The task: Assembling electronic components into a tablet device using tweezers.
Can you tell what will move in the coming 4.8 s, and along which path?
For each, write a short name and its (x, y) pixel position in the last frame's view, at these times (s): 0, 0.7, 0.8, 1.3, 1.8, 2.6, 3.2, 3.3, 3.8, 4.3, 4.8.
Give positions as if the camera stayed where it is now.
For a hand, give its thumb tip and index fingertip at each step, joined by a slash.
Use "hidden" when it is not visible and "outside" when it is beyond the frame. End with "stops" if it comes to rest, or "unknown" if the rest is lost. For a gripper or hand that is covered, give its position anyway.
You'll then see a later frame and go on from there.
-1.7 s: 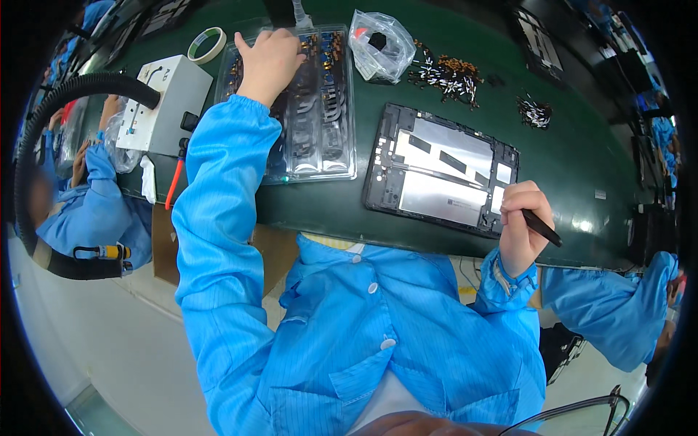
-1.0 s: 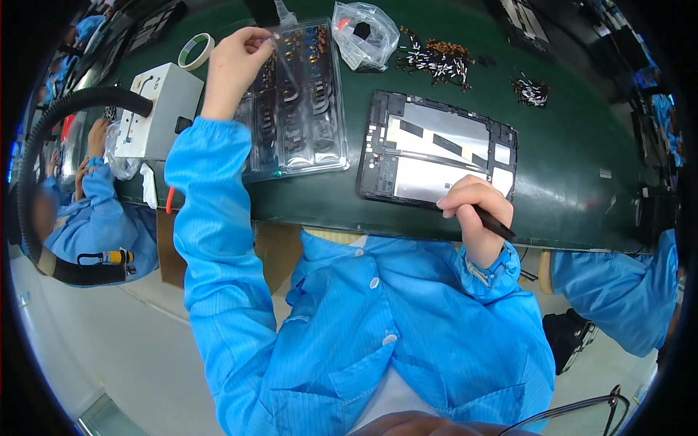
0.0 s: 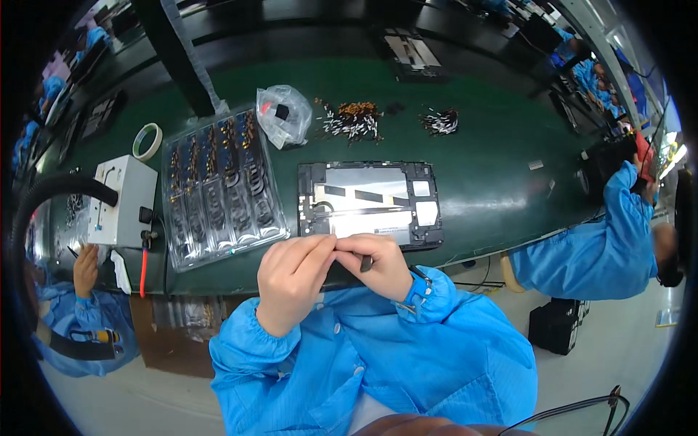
black tweezers: (365, 263) (330, 285) (326, 290) (339, 291) (352, 274) (356, 240) (347, 249) (344, 252) (371, 256) (412, 251) (436, 151)
curved black flex cable with blue tab: (328, 218) (308, 237) (305, 246) (310, 273) (309, 257) (302, 236) (284, 225) (284, 226) (309, 253) (349, 250) (403, 146)
left hand: (332, 257)/(333, 240) (300, 266)/(299, 252) (295, 268)/(297, 258) (206, 275)/(202, 273) (156, 314)/(154, 313) (300, 242)/(267, 211) (285, 226)/(270, 223) (282, 228)/(271, 223) (242, 247)/(237, 240) (230, 252)/(232, 244) (362, 182)/(362, 138)
right hand: (338, 257)/(332, 244) (313, 270)/(303, 253) (318, 277)/(303, 262) (321, 278)/(304, 266) (319, 270)/(306, 262) (309, 246)/(301, 220) (300, 244)/(289, 228) (298, 246)/(286, 232) (318, 254)/(307, 244) (365, 255)/(356, 244) (413, 152)/(408, 144)

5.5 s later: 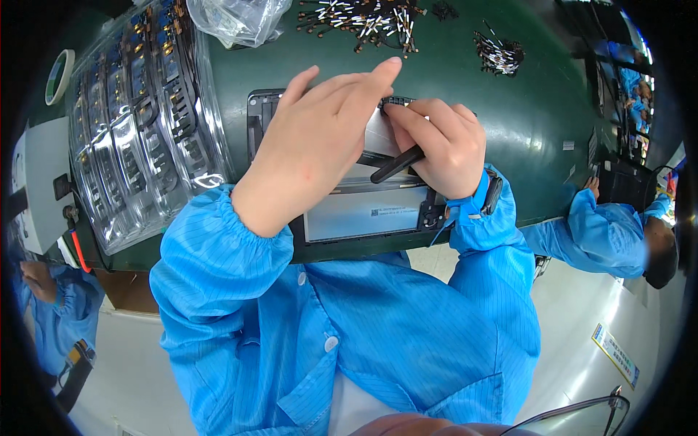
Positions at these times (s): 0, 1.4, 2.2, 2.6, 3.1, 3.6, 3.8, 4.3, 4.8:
open tablet chassis: (354, 174) (354, 174) (354, 174) (354, 174) (353, 170) (358, 202) (388, 244) (508, 235) (377, 171)
black tweezers: (400, 162) (480, 141) (492, 125) (437, 127) (388, 140) (397, 114) (475, 153) (469, 136) (464, 121)
curved black flex cable with blue tab: (387, 102) (459, 122) (449, 115) (449, 115) hidden hidden hidden hidden hidden
left hand: (348, 121)/(396, 64) (338, 140)/(373, 116) (384, 129)/(383, 129) (357, 171)/(383, 138) (341, 257)/(361, 220) (366, 227)/(379, 215) (404, 250)/(412, 231) (426, 286)/(498, 299) (396, 233)/(404, 201)
right hand: (405, 134)/(394, 108) (457, 129)/(471, 112) (467, 115)/(494, 87) (433, 113)/(420, 88) (408, 127)/(390, 93) (415, 124)/(390, 104) (474, 146)/(463, 110) (525, 147)/(526, 116) (465, 115)/(435, 74)

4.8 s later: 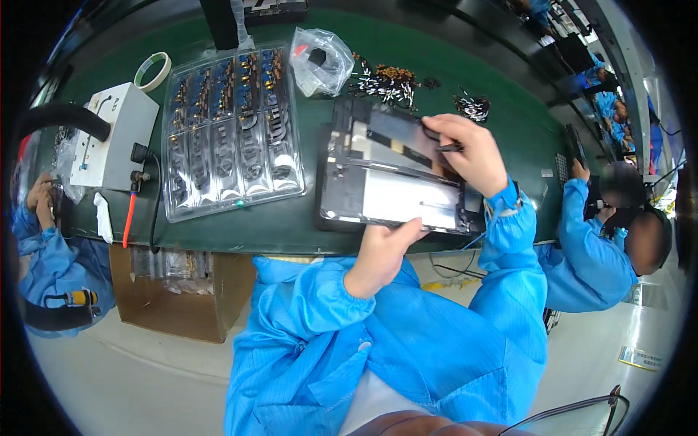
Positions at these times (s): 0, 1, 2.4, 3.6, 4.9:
open tablet chassis: (401, 169) (434, 144) (375, 14) hidden hidden
black tweezers: (450, 147) (537, 190) (551, 68) (451, 131) (435, 130)
bunch of gold-tipped small cables: (384, 84) (384, 84) (380, 81) (383, 117) (381, 122)
left hand: (417, 218)/(419, 201) (366, 252)/(342, 179) (404, 109)/(407, 73) (409, 162)/(408, 128) (414, 155)/(415, 132)
right hand: (451, 143)/(429, 120) (516, 179)/(511, 159) (517, 59)/(510, 52) (436, 126)/(432, 118) (423, 127)/(423, 118)

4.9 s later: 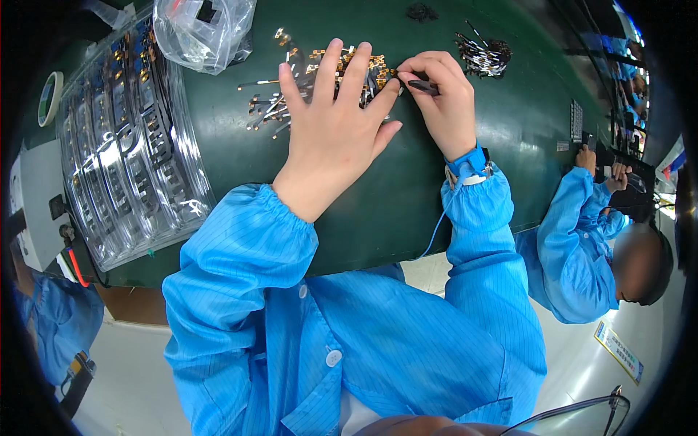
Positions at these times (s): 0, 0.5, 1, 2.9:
black tweezers: (422, 86) (421, 91) (423, 106) (431, 24)
right hand: (404, 80)/(404, 67) (405, 79)/(402, 66) (410, 92)/(400, 67) (428, 24)/(427, 16)

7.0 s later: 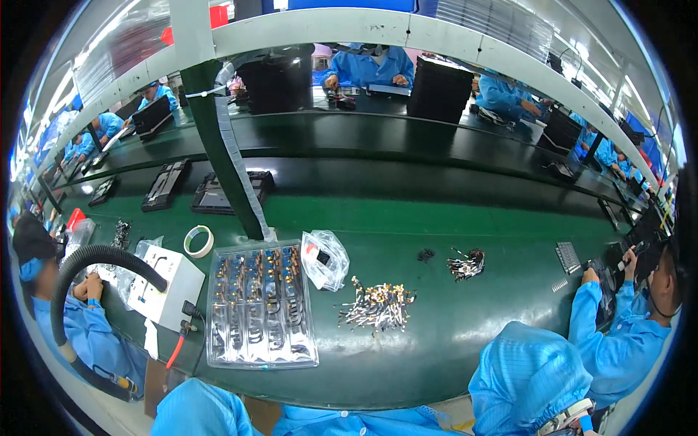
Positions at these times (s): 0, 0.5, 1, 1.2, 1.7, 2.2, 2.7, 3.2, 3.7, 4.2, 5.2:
black tweezers: hidden hidden (451, 277) (434, 278) (427, 284) (429, 282) (432, 281) (422, 294) (420, 301) (424, 306) (430, 295)

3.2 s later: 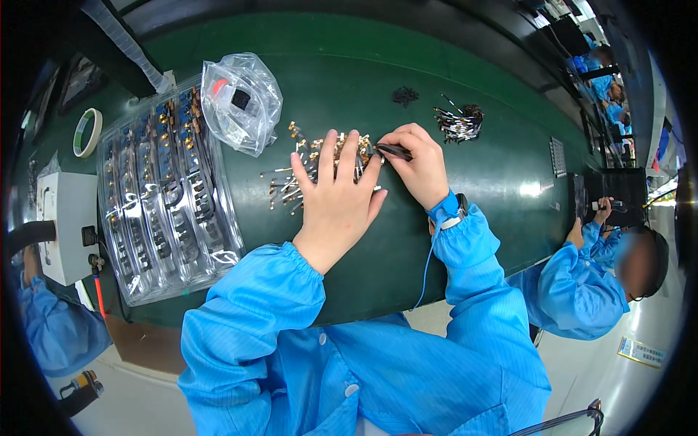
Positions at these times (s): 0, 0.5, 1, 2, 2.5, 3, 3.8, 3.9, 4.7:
black tweezers: (394, 150) (391, 161) (397, 169) (405, 153) (452, 147) (496, 111) (391, 137) (387, 140) (482, 119)
small gold-tipped cable: hidden hidden hidden (382, 157) (414, 148) (473, 109) hidden hidden hidden
left hand: (377, 193)/(374, 160) (377, 193)/(376, 160) (377, 196)/(376, 158) (380, 210)/(388, 174) (377, 209)/(386, 173) (357, 199)/(381, 184) (360, 195)/(362, 182) (361, 193)/(363, 180) (362, 195)/(368, 174)
right hand: (388, 153)/(384, 141) (386, 155)/(380, 143) (388, 163)/(380, 146) (400, 155)/(395, 144) (443, 148)/(443, 135) (488, 108)/(488, 103) (383, 140)/(382, 128) (378, 144)/(378, 133) (474, 122)/(474, 111)

